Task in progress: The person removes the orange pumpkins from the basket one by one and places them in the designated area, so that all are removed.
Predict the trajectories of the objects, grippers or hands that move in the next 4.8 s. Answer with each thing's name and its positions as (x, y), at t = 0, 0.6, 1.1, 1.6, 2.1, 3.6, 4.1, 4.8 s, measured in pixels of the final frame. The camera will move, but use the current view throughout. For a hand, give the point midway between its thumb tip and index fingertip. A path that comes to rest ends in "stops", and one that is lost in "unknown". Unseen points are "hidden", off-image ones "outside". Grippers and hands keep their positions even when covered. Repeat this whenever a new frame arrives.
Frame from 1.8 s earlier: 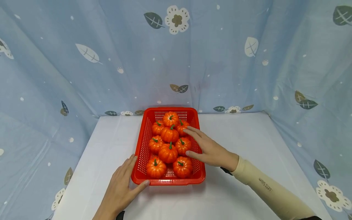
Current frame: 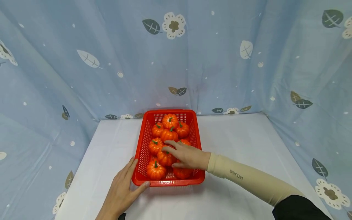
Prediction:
small orange pumpkin: (166, 157) (166, 158) (168, 157) (175, 152) (183, 142) (211, 119) (211, 121) (213, 126)
right hand: (165, 160) (164, 160) (165, 157) (172, 154) (182, 142) (210, 119) (211, 121) (213, 125)

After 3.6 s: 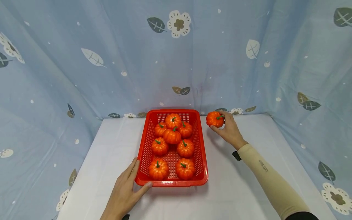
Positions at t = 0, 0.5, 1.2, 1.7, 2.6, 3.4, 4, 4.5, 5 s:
small orange pumpkin: (215, 120) (214, 122) (216, 126) stops
right hand: (214, 120) (215, 122) (217, 125) (217, 125) (216, 120) (188, 121) (174, 125) (170, 135) (168, 136)

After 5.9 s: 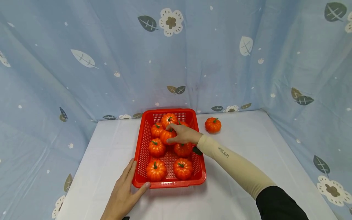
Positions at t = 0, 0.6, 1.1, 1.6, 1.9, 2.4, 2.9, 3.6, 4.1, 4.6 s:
small orange pumpkin: (168, 137) (168, 135) (171, 129) (176, 124) (183, 121) (201, 117) (217, 116) (232, 120) (232, 122) (230, 125)
right hand: (165, 138) (165, 136) (168, 130) (175, 123) (182, 119) (199, 116) (216, 117) (231, 119) (231, 123) (230, 125)

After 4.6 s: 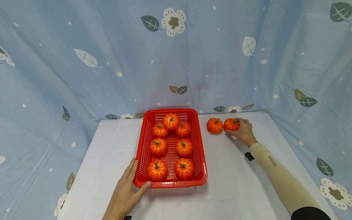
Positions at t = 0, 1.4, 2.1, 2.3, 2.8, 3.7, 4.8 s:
right hand: (232, 126) (232, 123) (224, 116) (215, 114) (193, 108) (169, 113) (166, 121)

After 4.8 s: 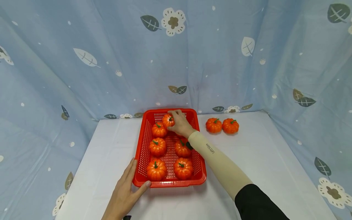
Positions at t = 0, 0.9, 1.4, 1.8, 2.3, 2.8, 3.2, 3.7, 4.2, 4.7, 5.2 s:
small orange pumpkin: (169, 120) (168, 118) (173, 116) (181, 115) (198, 116) (222, 119) (239, 119) (248, 120) (252, 122) (250, 124) (249, 125)
right hand: (166, 121) (165, 117) (170, 116) (179, 115) (197, 117) (223, 120) (239, 120) (248, 120) (253, 121) (251, 122) (250, 123)

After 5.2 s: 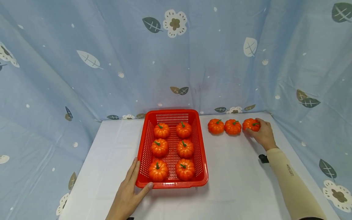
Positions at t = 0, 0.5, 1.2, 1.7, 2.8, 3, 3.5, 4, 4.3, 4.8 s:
right hand: (253, 124) (253, 125) (251, 125) (251, 125) (221, 123) (209, 132) (187, 154) (178, 165) (177, 168) (179, 173)

